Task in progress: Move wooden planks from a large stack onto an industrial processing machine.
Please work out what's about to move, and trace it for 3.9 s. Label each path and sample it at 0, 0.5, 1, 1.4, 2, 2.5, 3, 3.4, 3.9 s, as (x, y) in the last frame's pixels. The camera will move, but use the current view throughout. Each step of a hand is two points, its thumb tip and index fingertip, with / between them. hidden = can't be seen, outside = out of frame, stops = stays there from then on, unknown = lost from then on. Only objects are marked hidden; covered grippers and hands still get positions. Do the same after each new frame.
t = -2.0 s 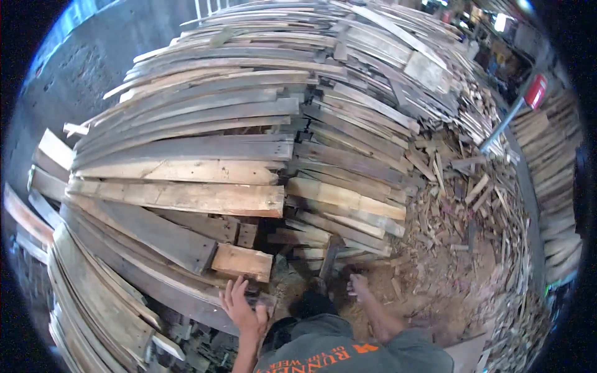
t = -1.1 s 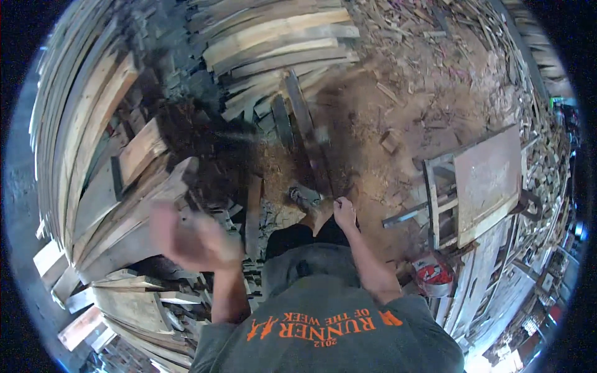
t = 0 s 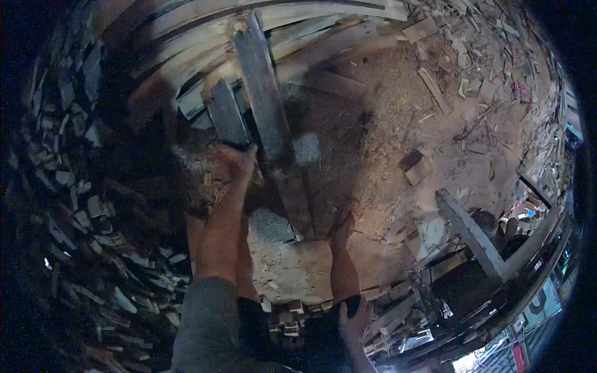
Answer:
dark narrow wooden plank: (273, 131) (290, 123) (263, 175) hidden hidden hidden hidden hidden hidden
left hand: (264, 150)/(231, 148) (299, 168)/(284, 152) (282, 213)/(273, 186) unknown
right hand: (349, 308)/(371, 300) (353, 308)/(374, 301) (334, 295)/(348, 287) (302, 280)/(312, 266) outside outside outside outside unknown

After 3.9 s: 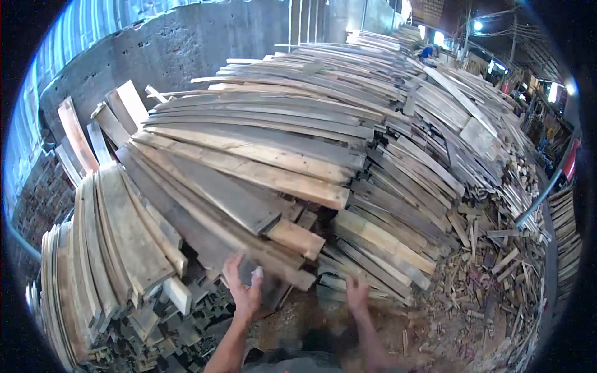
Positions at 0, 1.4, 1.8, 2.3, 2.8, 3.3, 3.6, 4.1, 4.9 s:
long weathered wooden plank: hidden (316, 108) (308, 101) (272, 108) (263, 117) (209, 153) (202, 181) (214, 288) outside
left hand: (259, 273)/(242, 256) (281, 261)/(254, 252) (282, 261)/(257, 251) (279, 260)/(254, 246) (224, 326)/(207, 317) (239, 330)/(232, 319) (224, 325)/(224, 312) (194, 300)/(233, 301) (206, 337)/(219, 345)
right hand: (348, 278)/(350, 276) (393, 112)/(386, 118) (388, 109)/(384, 113) (348, 122)/(349, 122) (357, 153)/(356, 134) (296, 194)/(292, 168) (310, 293)/(302, 253) outside unknown

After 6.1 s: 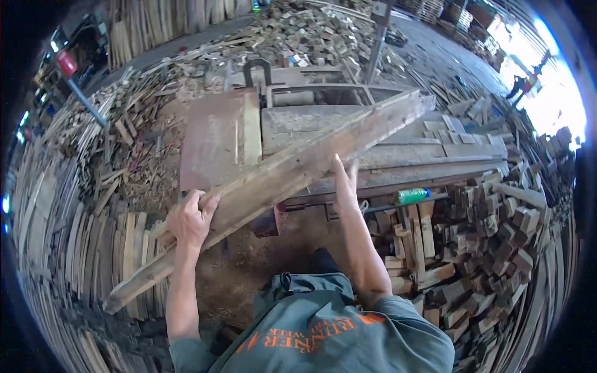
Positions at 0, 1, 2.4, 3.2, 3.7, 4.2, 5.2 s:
long weathered wooden plank: (280, 177) (349, 127) (364, 141) (324, 145) (323, 147) (348, 140) (344, 145)
sliding saw table: (359, 163) (359, 163) (359, 163) (359, 163) (327, 170) (354, 165) (348, 166)
left hand: (218, 198)/(203, 201) (257, 186)/(241, 180) (249, 191)/(235, 196) (265, 193)/(247, 191) (269, 213)/(243, 215) (261, 214)/(239, 215) (262, 216)/(238, 217)
right hand: (341, 156)/(343, 153) (329, 111)/(341, 118) (353, 130)/(362, 137) (354, 141)/(358, 130) (356, 143)/(359, 135) (354, 143)/(357, 135) (354, 131)/(360, 130)

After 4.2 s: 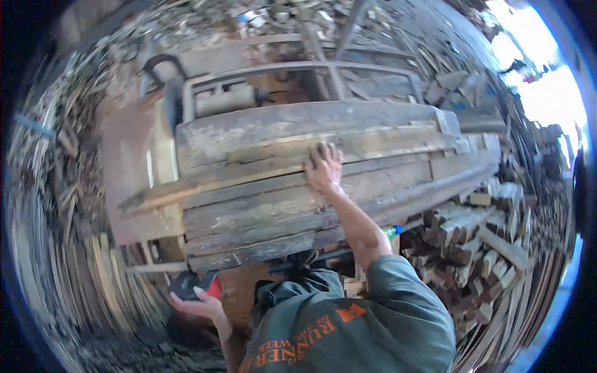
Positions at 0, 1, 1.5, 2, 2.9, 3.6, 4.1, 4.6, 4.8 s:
long weathered wooden plank: (298, 157) (294, 161) (282, 163) (285, 163) (319, 156) (309, 155) (284, 163) (267, 166) (261, 169)
sliding saw table: (308, 186) (300, 190) (287, 192) (288, 193) (318, 189) (312, 190) (313, 185) (308, 189) (305, 190)
right hand: (307, 163)/(312, 149) (310, 140)/(319, 136) (313, 139)/(323, 137) (311, 139)/(321, 137) (304, 142)/(316, 138) (272, 147)/(284, 144) (223, 159)/(238, 153) (200, 166)/(213, 162) (196, 168)/(207, 164)

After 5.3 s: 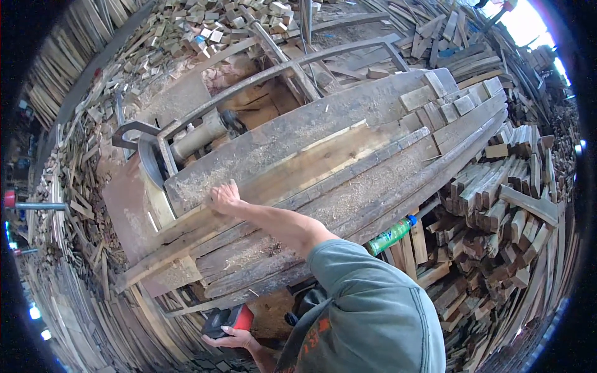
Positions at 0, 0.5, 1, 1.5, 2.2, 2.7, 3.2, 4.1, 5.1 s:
long weathered wooden plank: (261, 188) (250, 195) (236, 199) (254, 196) (249, 197) (222, 214) (222, 213) (221, 216) (239, 211)
sliding saw table: (312, 191) (295, 197) (303, 191) (314, 192) (309, 191) (292, 201) (295, 200) (286, 195) (284, 186)
left hand: (222, 328)/(203, 337) (226, 324)/(208, 333) (228, 320)/(208, 331) (223, 323)/(204, 332) (227, 323)/(208, 333) (229, 319)/(208, 330) stops
right hand: (205, 204)/(214, 195) (230, 203)/(229, 199) (232, 198)/(232, 192) (232, 201)/(233, 187) (242, 205)/(236, 188) (271, 213)/(260, 188) (271, 219)/(265, 187) (270, 216)/(264, 187) (266, 221)/(264, 191)

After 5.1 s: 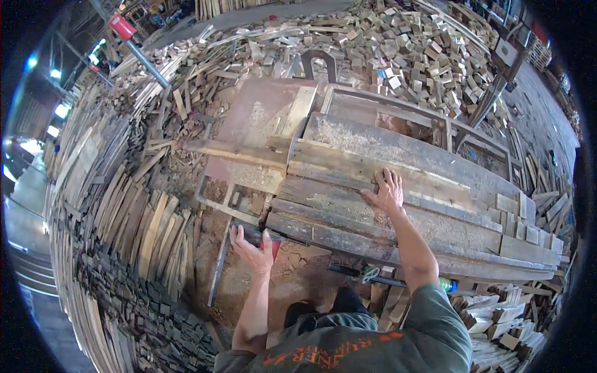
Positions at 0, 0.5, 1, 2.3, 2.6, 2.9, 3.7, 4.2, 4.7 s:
long weathered wooden plank: (350, 171) (385, 174) (382, 175) (388, 174) (393, 174) (405, 181) (480, 160) (559, 166) hidden
sliding saw table: (378, 196) (379, 212) (388, 231) (377, 224) stops
long wooden offcut: (233, 153) (233, 153) (233, 153) (225, 50) hidden hidden hidden hidden hidden
small wooden offcut: (279, 145) (279, 145) (285, 150) (250, 47) hidden hidden hidden hidden hidden
left hand: (265, 234)/(239, 227) (242, 181)/(237, 175) (274, 154)/(281, 144) (231, 64)/(224, 58) (354, 102)/(357, 90) (378, 176)/(377, 156) (452, 157)/(445, 162) (492, 152)/(485, 148) (338, 173)/(333, 165)
right hand: (363, 193)/(378, 173) (372, 188)/(384, 172) (374, 192)/(386, 174) (370, 187)/(384, 172) (368, 184)/(382, 172) (390, 219)/(398, 209) (369, 233)/(367, 215) (538, 191)/(534, 197) (427, 186)/(421, 183)

